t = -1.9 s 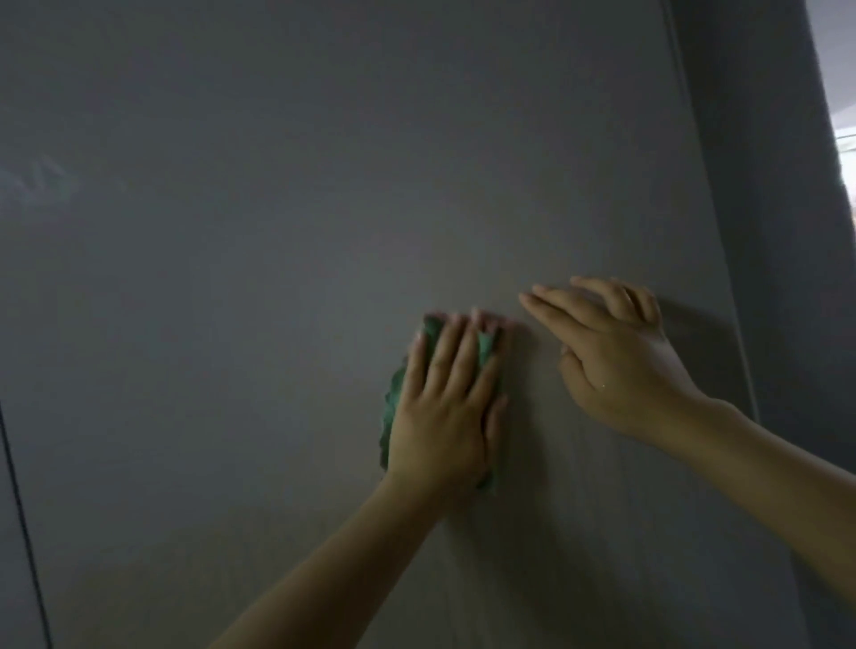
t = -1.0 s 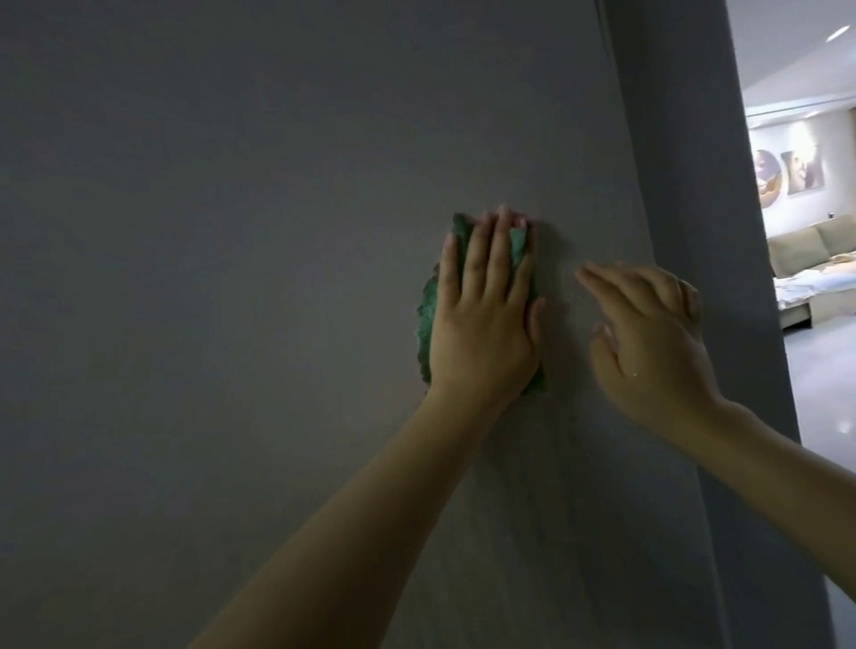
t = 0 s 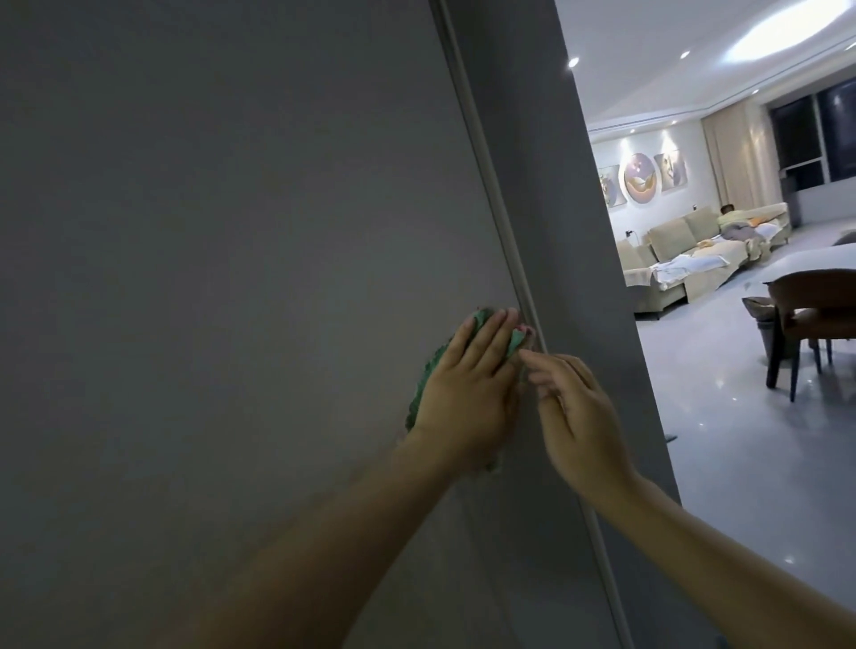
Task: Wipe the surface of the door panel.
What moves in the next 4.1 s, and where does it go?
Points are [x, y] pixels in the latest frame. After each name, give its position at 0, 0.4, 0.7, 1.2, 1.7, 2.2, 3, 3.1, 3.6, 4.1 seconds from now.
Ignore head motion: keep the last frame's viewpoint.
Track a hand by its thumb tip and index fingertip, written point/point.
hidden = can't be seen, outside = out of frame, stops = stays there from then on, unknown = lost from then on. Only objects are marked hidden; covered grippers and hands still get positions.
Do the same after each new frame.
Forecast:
green and pink cleaning cloth: [465, 381] [464, 360] [466, 396] [424, 471] [391, 446] [256, 480] [128, 537] [38, 582] outside outside
left hand: [518, 374]/[523, 329] [391, 319]/[404, 267] [326, 327]/[332, 268] [303, 336]/[308, 271] [99, 473]/[47, 402] [13, 513]/outside outside outside outside outside
right hand: [540, 384]/[518, 349] [437, 339]/[468, 297] [421, 379]/[438, 325] [379, 478]/[360, 423] [331, 448]/[323, 388] [190, 471]/[196, 403] [56, 533]/[60, 454] outside outside outside

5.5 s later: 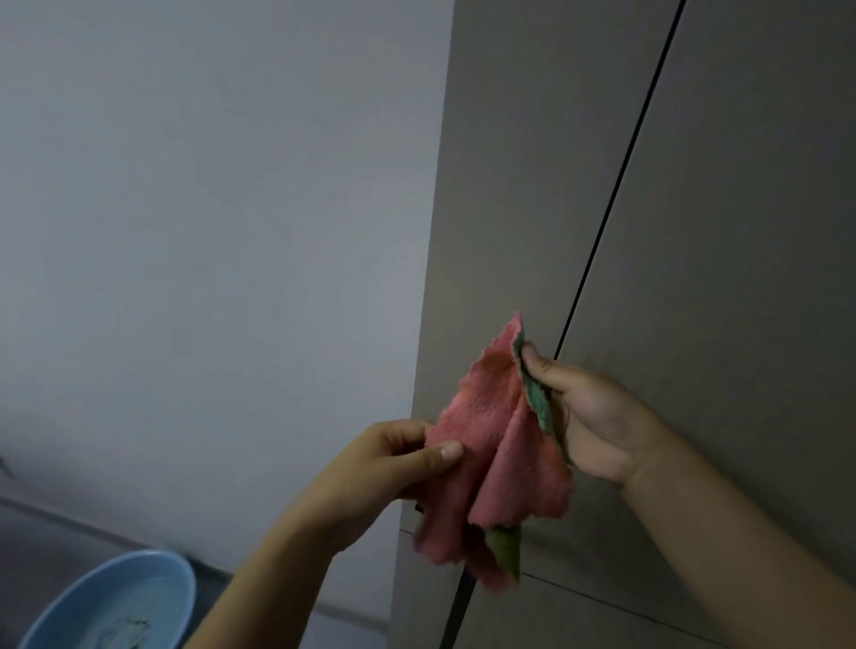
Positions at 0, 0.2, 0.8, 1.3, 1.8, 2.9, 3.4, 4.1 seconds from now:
green and pink cleaning cloth: [498, 448] [487, 460] [531, 476] [527, 523] [525, 491] [576, 352] [579, 327] [523, 316]
left hand: [471, 449]/[463, 466] [464, 441]/[460, 464] [485, 464]/[479, 493] [507, 416]/[529, 452] [536, 477]/[542, 468] [551, 278]/[549, 271] [605, 328]/[571, 268] [565, 315]/[543, 257]
right hand: [512, 347]/[487, 370] [527, 361]/[503, 384] [590, 373]/[550, 388] [533, 438]/[505, 406] [549, 432]/[527, 425] [617, 294]/[640, 310] [645, 289]/[663, 297] [686, 339]/[712, 278]

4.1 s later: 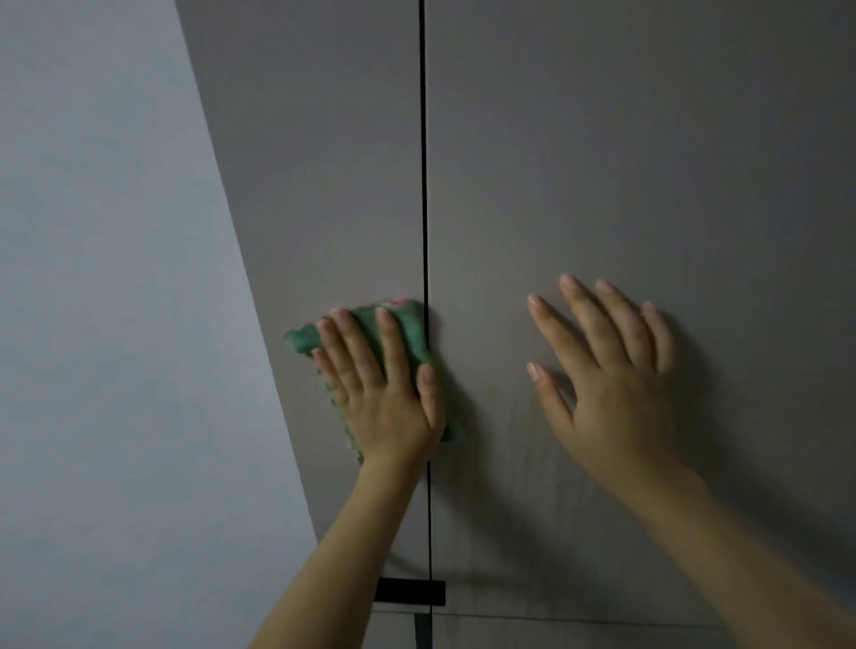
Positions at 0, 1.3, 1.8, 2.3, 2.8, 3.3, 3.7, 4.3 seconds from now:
green and pink cleaning cloth: [377, 368] [589, 315] [660, 335] [716, 375] [755, 404] [816, 404] [845, 404] outside
left hand: [424, 356]/[382, 302] [648, 304]/[619, 239] [705, 326]/[689, 262] [754, 380]/[776, 322] [789, 418]/[834, 369] [847, 411]/outside outside outside
right hand: [539, 357]/[545, 294] [777, 372]/[787, 312] [804, 379]/[789, 316] outside outside outside outside outside

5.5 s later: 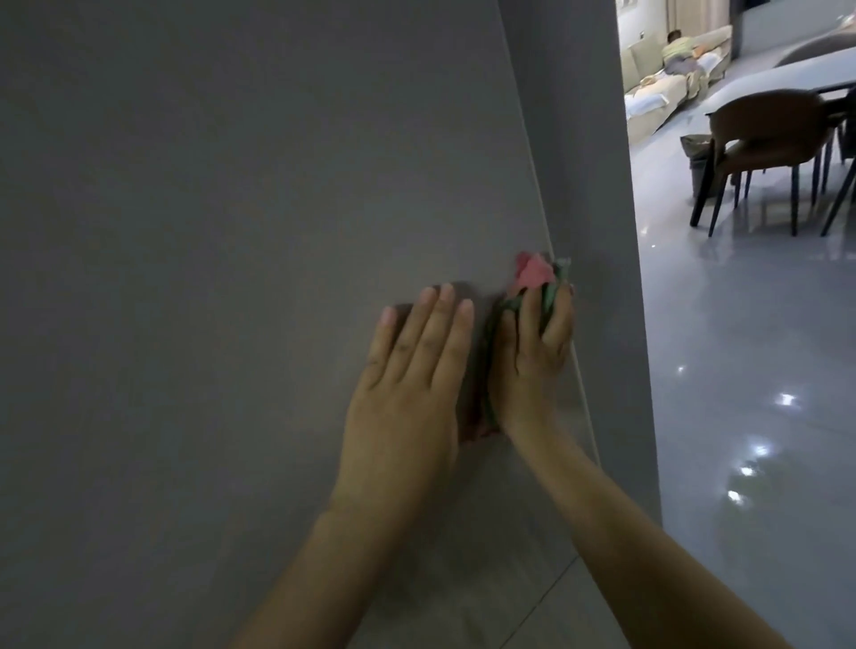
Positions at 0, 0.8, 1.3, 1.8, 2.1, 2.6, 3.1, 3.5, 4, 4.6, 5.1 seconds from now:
green and pink cleaning cloth: [522, 335] [539, 361] [481, 490] [507, 470] [456, 503] [462, 507] [428, 524] [375, 541] outside outside outside
left hand: [435, 378]/[454, 298] [413, 491]/[362, 443] [388, 595]/[307, 546] [381, 631]/[293, 558] [374, 635]/[292, 559] outside/[238, 618] outside outside outside outside outside
right hand: [507, 306]/[533, 262] [510, 362]/[525, 294] [443, 512]/[424, 468] [468, 487]/[453, 437] [412, 540]/[390, 494] [415, 538]/[386, 500] [360, 578]/[324, 529] [301, 609]/[253, 552] outside outside outside

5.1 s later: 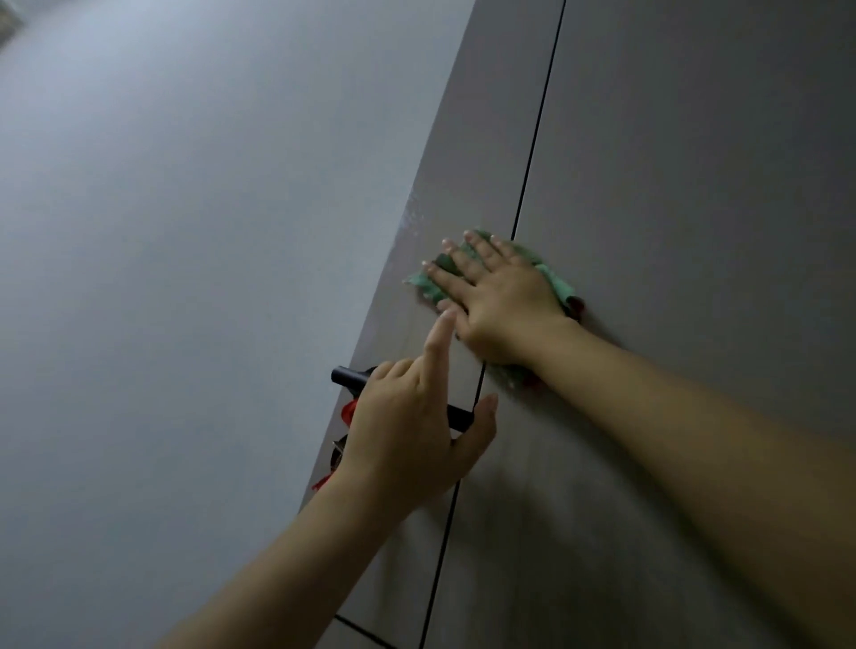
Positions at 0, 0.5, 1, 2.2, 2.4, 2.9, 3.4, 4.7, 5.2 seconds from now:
green and pink cleaning cloth: [498, 297] [459, 330] [505, 364] [471, 517] [468, 492] [534, 508] [666, 480] outside outside
left hand: [497, 380]/[448, 309] [459, 406]/[425, 386] [440, 400]/[442, 349] [432, 398]/[436, 340] [418, 399]/[432, 341] [432, 407]/[436, 343] [446, 413]/[442, 357] [633, 409]/[591, 335] [812, 418]/[754, 340]
right hand: [434, 292]/[422, 247] [404, 350]/[378, 308] [428, 387]/[396, 338] [411, 543]/[411, 483] [387, 498]/[416, 450] [471, 508]/[466, 444] [594, 454]/[584, 386] outside outside

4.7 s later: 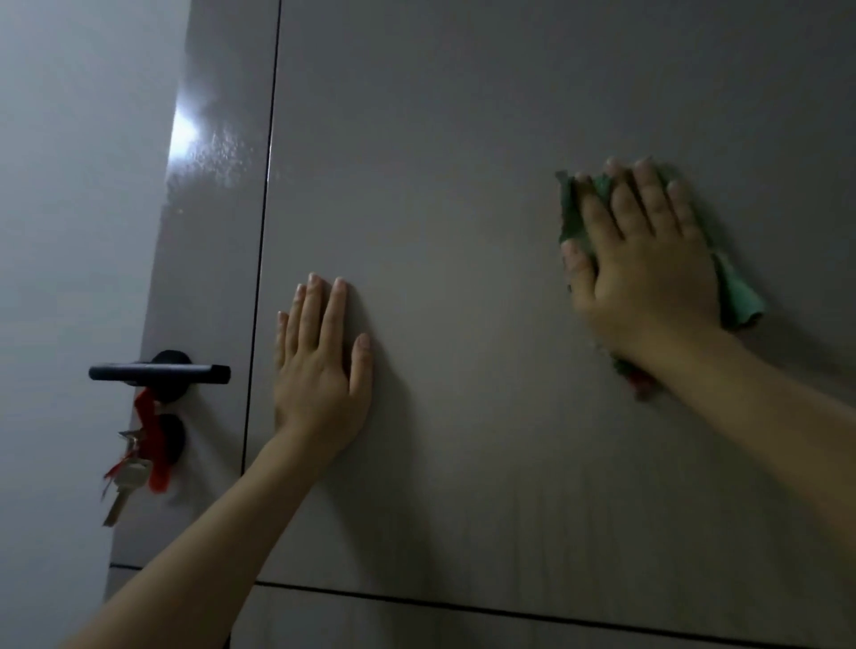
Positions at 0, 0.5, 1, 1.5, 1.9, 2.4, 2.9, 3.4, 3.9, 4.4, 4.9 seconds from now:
green and pink cleaning cloth: [650, 273] [617, 345] [703, 360] [748, 349] [853, 324] outside outside outside outside outside outside
left hand: [361, 334]/[334, 279] [466, 308]/[441, 256] [489, 312]/[458, 256] [546, 290]/[501, 241] [654, 283]/[606, 218] [646, 285]/[605, 221] [664, 282]/[613, 226] [746, 295]/[699, 222] [756, 298]/[701, 228] [849, 366]/[780, 273] [841, 370]/[783, 274]
right hand: [561, 251]/[583, 191] [546, 331]/[543, 267] [619, 357]/[597, 288] [665, 345]/[636, 280] [758, 301]/[739, 230] [854, 223]/outside [791, 347]/[782, 260] outside outside outside outside

